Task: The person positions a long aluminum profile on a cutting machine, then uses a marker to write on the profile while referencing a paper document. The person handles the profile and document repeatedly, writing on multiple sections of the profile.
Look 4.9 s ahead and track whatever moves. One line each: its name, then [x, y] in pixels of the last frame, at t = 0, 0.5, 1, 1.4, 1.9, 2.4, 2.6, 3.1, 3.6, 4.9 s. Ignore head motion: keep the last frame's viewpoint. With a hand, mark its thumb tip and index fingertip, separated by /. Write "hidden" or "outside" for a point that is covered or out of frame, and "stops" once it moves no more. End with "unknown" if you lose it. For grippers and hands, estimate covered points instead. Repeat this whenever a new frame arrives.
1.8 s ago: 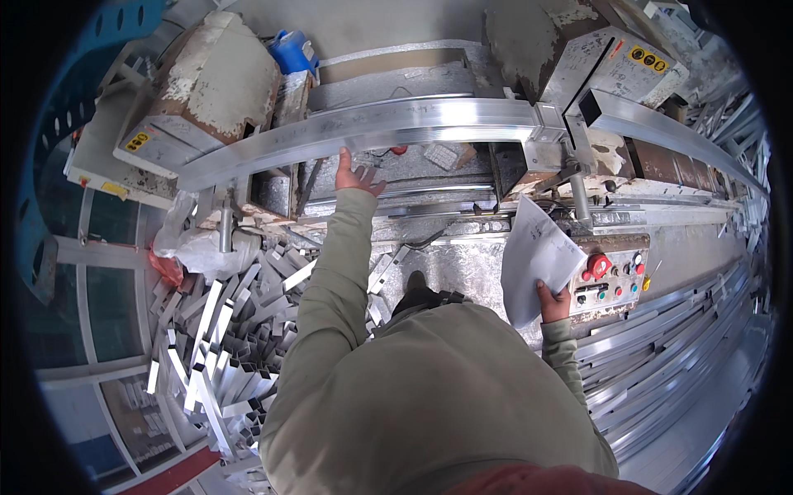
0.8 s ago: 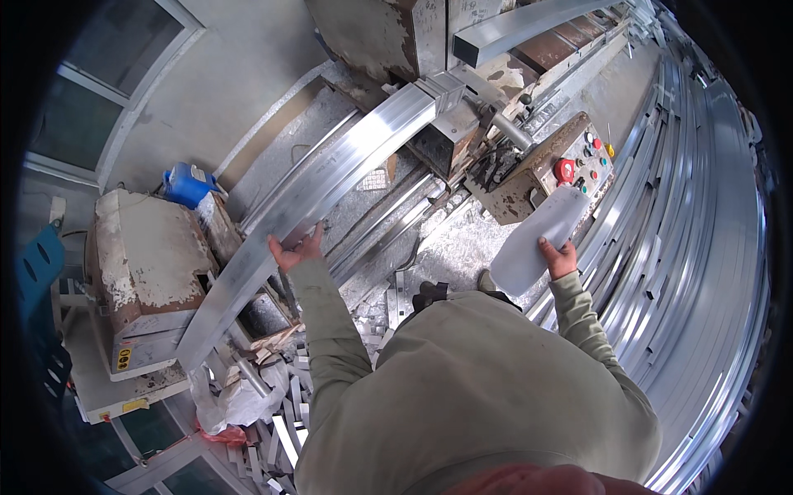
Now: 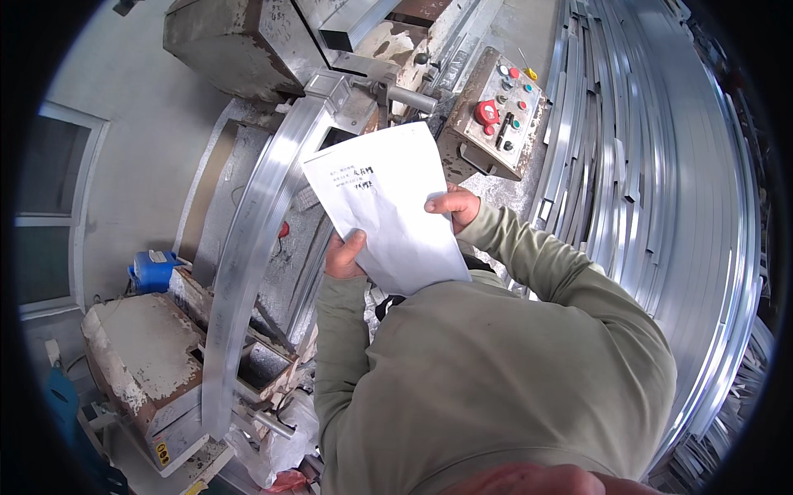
white paper document: [388, 208] [311, 228] [324, 237] [331, 237] [335, 238] [285, 223] [288, 233] stops
black marker pen: [504, 130] [504, 130] [506, 130] [506, 129] [506, 127] [469, 113] [369, 148] [239, 223] stops
left hand: [361, 230]/[366, 206] [308, 261]/[304, 251] [319, 275]/[315, 266] [323, 273]/[321, 265] [328, 272]/[323, 265] [271, 260]/[270, 251] [268, 257]/[270, 254] [281, 261]/[287, 257] stops
right hand: [432, 201]/[408, 191] [510, 133]/[515, 133] [498, 130]/[510, 134] [496, 129]/[506, 135] [496, 128]/[508, 133] [475, 115]/[474, 122] [372, 148]/[376, 146] [250, 222]/[250, 220] stops

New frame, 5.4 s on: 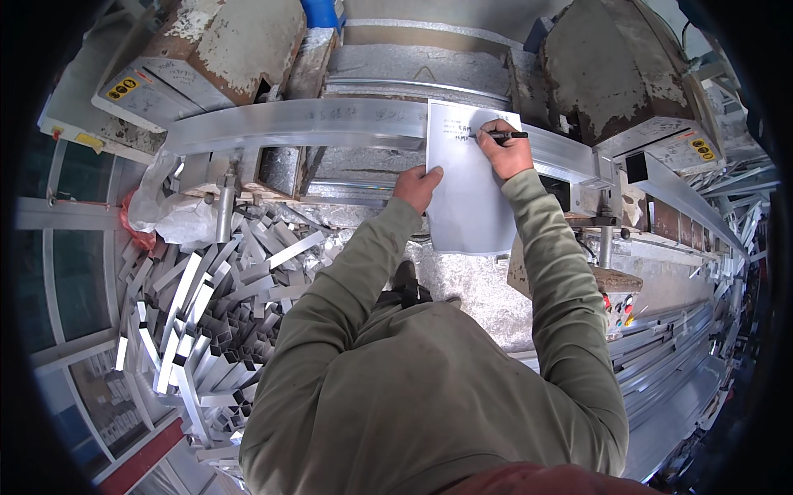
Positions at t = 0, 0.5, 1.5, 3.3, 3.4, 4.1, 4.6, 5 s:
cut aluminum profile: [378, 123] [378, 123] [378, 123] [412, 107] [414, 107] [403, 121] [399, 120] [394, 148]
white paper document: [471, 177] [471, 178] [445, 201] [544, 302] [549, 301] [623, 204] [582, 143] [622, 204]
black marker pen: [498, 135] [553, 151] [591, 317] stops
left hand: [439, 169]/[442, 174] [435, 168]/[439, 175] [410, 208]/[409, 188] [410, 108]/[422, 110] [410, 108]/[421, 110] [412, 118]/[421, 124] [411, 120]/[418, 128] [379, 151]/[397, 139]
right hand: [480, 133]/[481, 135] [543, 140]/[542, 142] [576, 306]/[571, 313] [539, 325]/[540, 321] [543, 321]/[543, 317] [642, 228]/[640, 209] [599, 170]/[596, 170] [622, 242]/[618, 230]

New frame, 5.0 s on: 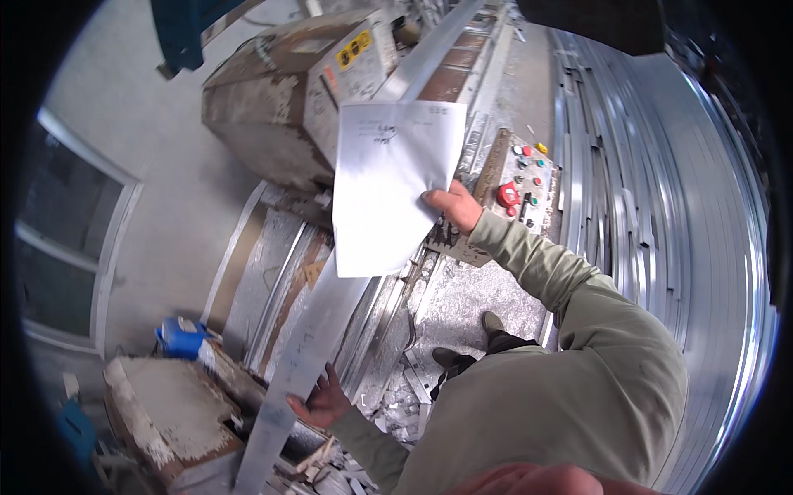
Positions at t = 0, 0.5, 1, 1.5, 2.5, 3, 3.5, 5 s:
cut aluminum profile: [304, 365] [391, 321] [566, 228] [560, 133] [550, 22] outside outside outside
white paper document: [390, 186] [552, 125] [635, 151] [614, 115] [553, 18] outside outside outside
left hand: [289, 397]/[289, 374] [365, 359]/[361, 325] [550, 253]/[530, 231] [556, 155]/[536, 150] [547, 34]/[534, 37] outside/[524, 1] outside outside
right hand: [428, 195]/[419, 191] [549, 153]/[536, 146] [628, 174]/[619, 174] [618, 139]/[613, 142] [555, 34]/[550, 36] [551, 10]/[548, 12] [555, 4]/[553, 7] outside

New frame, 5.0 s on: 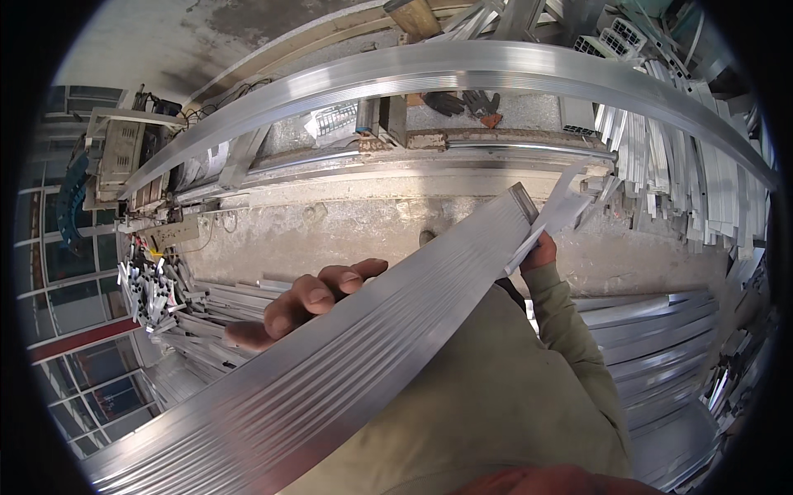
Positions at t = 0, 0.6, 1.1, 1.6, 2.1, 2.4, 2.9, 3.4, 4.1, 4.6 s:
cut aluminum profile: [335, 377] [298, 382] [311, 390] [288, 367] [229, 312] [221, 305] [251, 207] [388, 160] [654, 126] [741, 209]
white paper document: [551, 213] [384, 191] [344, 188] [325, 163] [300, 133] [300, 133] hidden hidden hidden hidden
left hand: [316, 307]/[354, 280] [354, 182]/[357, 173] [336, 214]/[340, 204] [301, 222]/[307, 219] [257, 190]/[265, 187] [264, 171]/[275, 167] [358, 165]/[370, 157] [552, 176]/[548, 171] [701, 218]/[690, 210] [748, 272]/[741, 264]
right hand: [529, 229]/[522, 225] [391, 208]/[382, 207] [358, 209]/[354, 212] [349, 164]/[353, 167] [333, 158]/[343, 166] [338, 202]/[348, 206] [390, 207]/[399, 207] [572, 278]/[573, 279] [607, 348]/[599, 350] [737, 296]/[728, 291]

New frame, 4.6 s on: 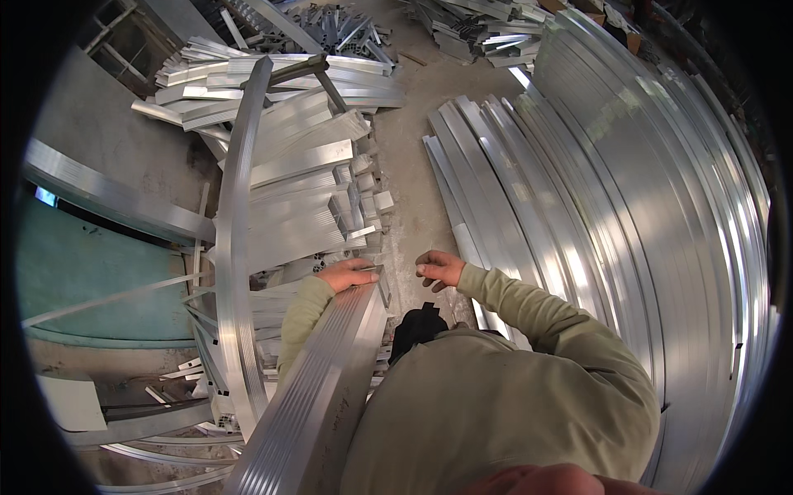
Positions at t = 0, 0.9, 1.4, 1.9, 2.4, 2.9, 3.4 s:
cut aluminum profile: [310, 421] [291, 127] [300, 57] [311, 20] outside outside outside
left hand: [374, 277]/[373, 268] [368, 65]/[369, 72] [347, 28]/[346, 36] [345, 6]/[345, 13] outside outside outside
right hand: [419, 267]/[419, 266] [372, 63]/[367, 76] [378, 37]/[379, 45] [420, 16]/[422, 20] outside outside outside

